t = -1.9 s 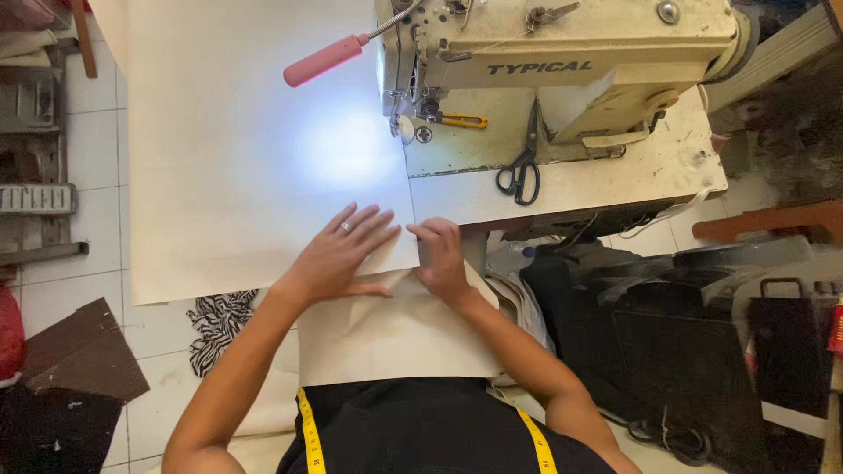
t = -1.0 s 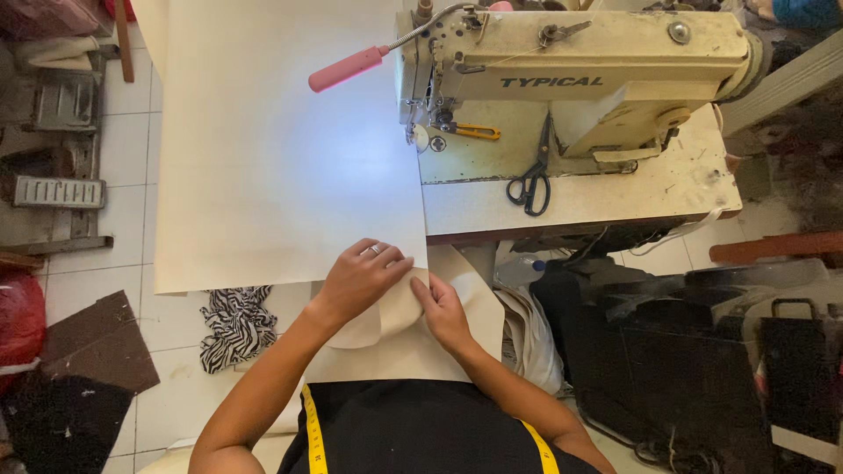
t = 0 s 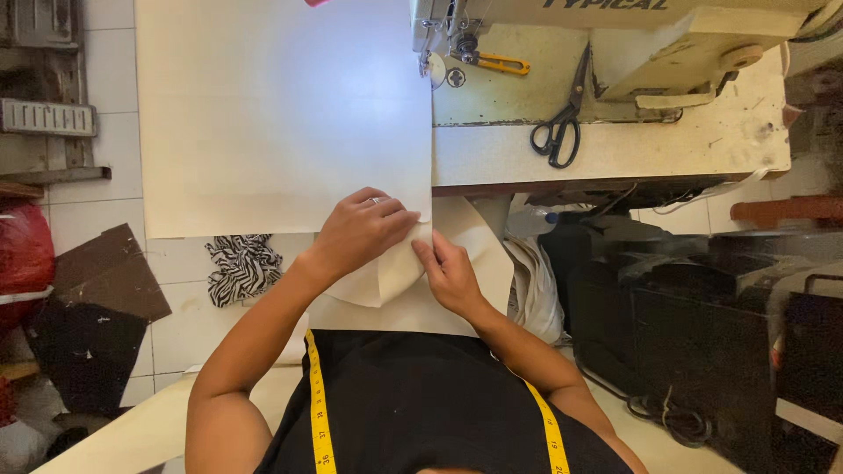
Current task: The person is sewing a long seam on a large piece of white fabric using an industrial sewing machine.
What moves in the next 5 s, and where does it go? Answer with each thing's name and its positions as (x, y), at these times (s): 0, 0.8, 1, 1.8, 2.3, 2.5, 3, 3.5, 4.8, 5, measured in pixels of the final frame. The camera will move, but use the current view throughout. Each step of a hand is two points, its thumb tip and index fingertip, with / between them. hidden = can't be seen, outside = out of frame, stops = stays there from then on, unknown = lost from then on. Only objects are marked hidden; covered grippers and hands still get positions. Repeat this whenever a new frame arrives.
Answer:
large white fabric with attached strip: (286, 121) (282, 118) (283, 116) (276, 99) (274, 86) (280, 77) (277, 72) (272, 63) (279, 95) (274, 89)
left hand: (412, 225)/(410, 222) (416, 215)/(403, 221) (416, 216)/(406, 218) (415, 210)/(410, 211) (427, 212)/(413, 217) (425, 211)/(415, 214) (427, 210)/(416, 208) (428, 213)/(420, 206) (393, 150)/(396, 99) (391, 131)/(394, 77)
right hand: (421, 243)/(417, 257) (419, 237)/(426, 232) (440, 161)/(433, 142) (424, 169)/(412, 164) (425, 190)/(414, 186) (425, 189)/(415, 189) (424, 191)/(415, 188) (427, 194)/(418, 193) (430, 173)/(426, 177) (430, 159)/(426, 158)

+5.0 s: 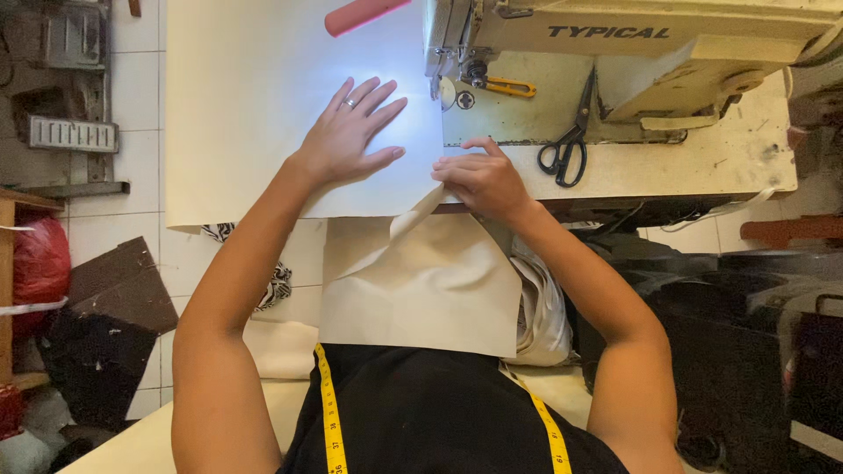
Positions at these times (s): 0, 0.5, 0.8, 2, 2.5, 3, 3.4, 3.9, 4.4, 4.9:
large white fabric with attached strip: (292, 112) (288, 93) (288, 78) (305, 76) (317, 65) (318, 67) (300, 83) (296, 84) (297, 69) (299, 51)
yellow-handled thread snips: (507, 87) (507, 87) (507, 87) (507, 87) (507, 87) (507, 87) (507, 87) (523, 85) (532, 83) (532, 83)
left hand: (402, 151)/(405, 101) (399, 116)/(401, 67) (396, 99)/(400, 51) (406, 97)/(407, 53) (409, 95)/(407, 53) (377, 205)/(373, 191) (390, 242)/(365, 241) (431, 293)/(437, 273) (445, 296)/(458, 290) (260, 113)/(218, 88)
right hand: (438, 177)/(435, 176) (439, 143)/(429, 143) (436, 130)/(426, 124) unknown

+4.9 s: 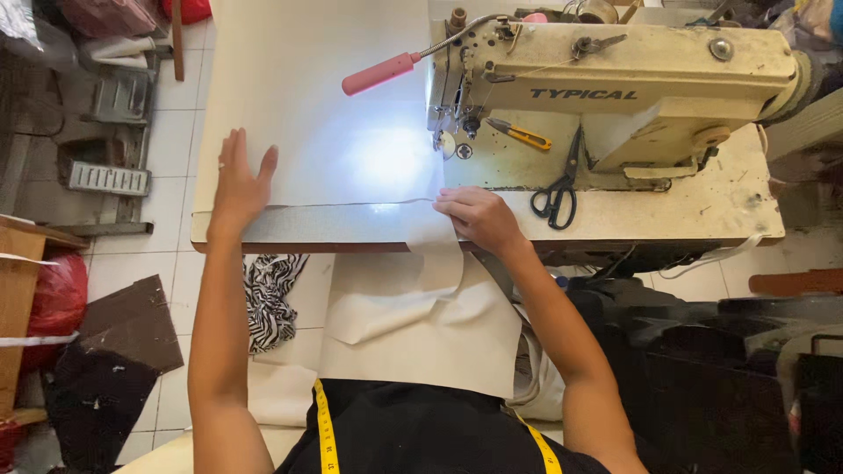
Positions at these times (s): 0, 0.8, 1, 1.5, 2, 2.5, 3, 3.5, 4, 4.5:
large white fabric with attached strip: (320, 105) (319, 105) (316, 105) (322, 131) (317, 137) stops
left hand: (283, 154)/(249, 135) (319, 151)/(294, 122) (399, 194)/(408, 170) (425, 193)/(431, 188) (432, 191)/(429, 192) (431, 198)/(426, 198) (431, 198)/(424, 199) (430, 207)/(429, 207) (428, 215)/(431, 209) (425, 199)/(429, 191)

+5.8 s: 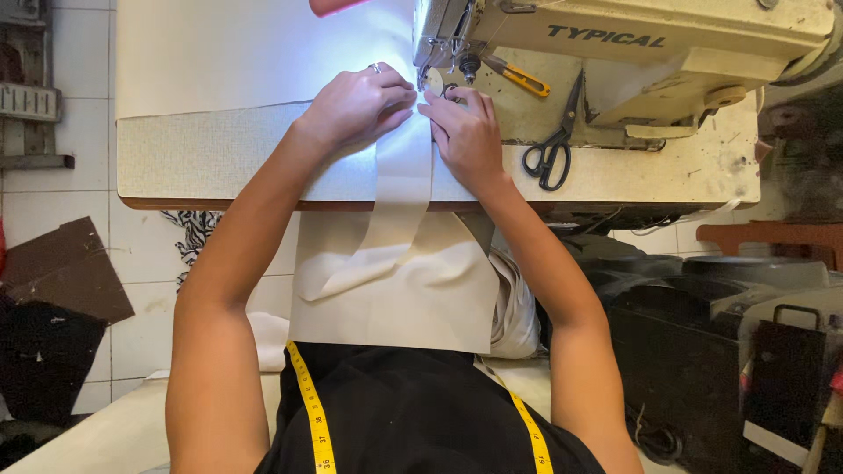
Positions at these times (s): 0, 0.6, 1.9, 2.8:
large white fabric with attached strip: (259, 55) (256, 51) (260, 24) (262, 27)
sewing machine handwheel: (819, 53) (819, 53) (822, 37) (831, 38)
right hand: (430, 118)/(417, 105) (427, 119)/(416, 106) outside (791, 107)/(809, 79)

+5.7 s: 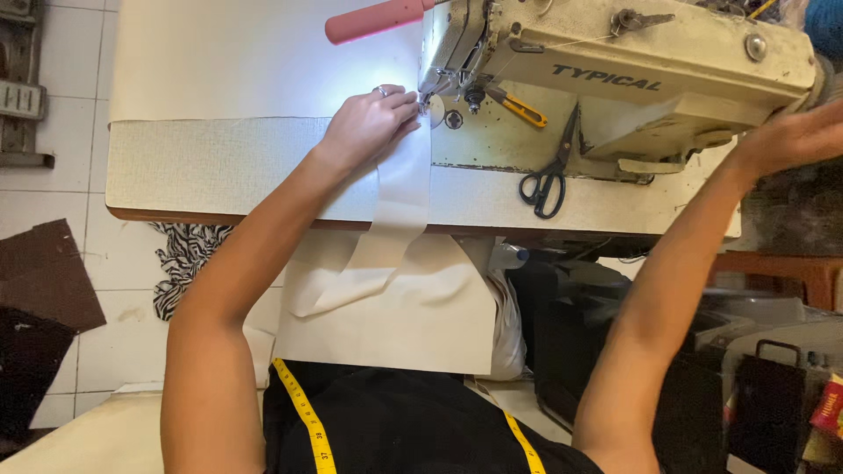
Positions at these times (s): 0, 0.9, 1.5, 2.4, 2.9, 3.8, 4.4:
large white fabric with attached strip: (266, 61) (273, 72) (271, 78) (271, 62) (271, 61) (267, 49) (268, 25)
yellow-handled thread snips: (519, 107) (482, 131) (462, 164) (457, 105) (457, 101) (487, 102) (507, 102)
left hand: (418, 123)/(411, 112) (416, 104)/(410, 106) (413, 103)/(411, 106) (418, 105)/(407, 109) (417, 108)/(408, 108) (414, 123)/(411, 124) (322, 116)/(335, 94)

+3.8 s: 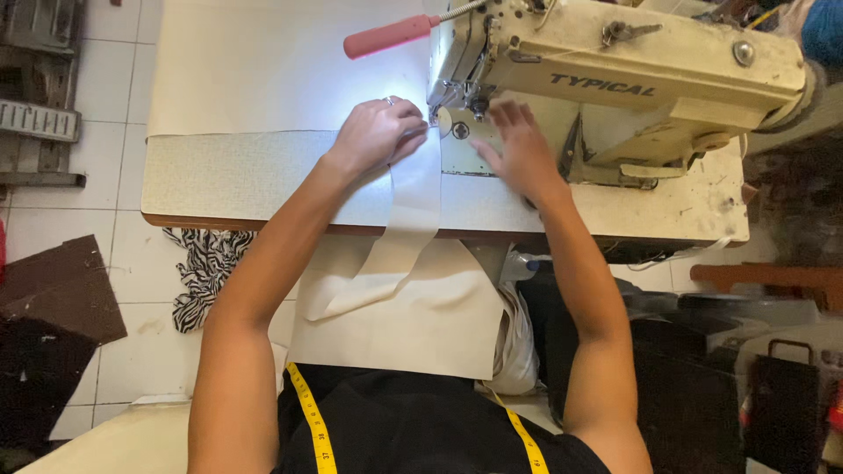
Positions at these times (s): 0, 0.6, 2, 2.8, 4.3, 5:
large white fabric with attached strip: (290, 68) (291, 48) (299, 198) (320, 212) (314, 204) (296, 204)
yellow-handled thread snips: (491, 113) (510, 113) stops
left hand: (423, 133)/(420, 134) (338, 129)/(350, 109) (408, 322)/(399, 316) (396, 101)/(407, 109) (445, 232)/(400, 209) (396, 229)/(383, 238)
right hand: (472, 146)/(480, 123) (407, 264)/(408, 252) (418, 262)/(412, 276) (411, 275)/(423, 298) (389, 313)/(400, 321) (448, 154)/(438, 140)

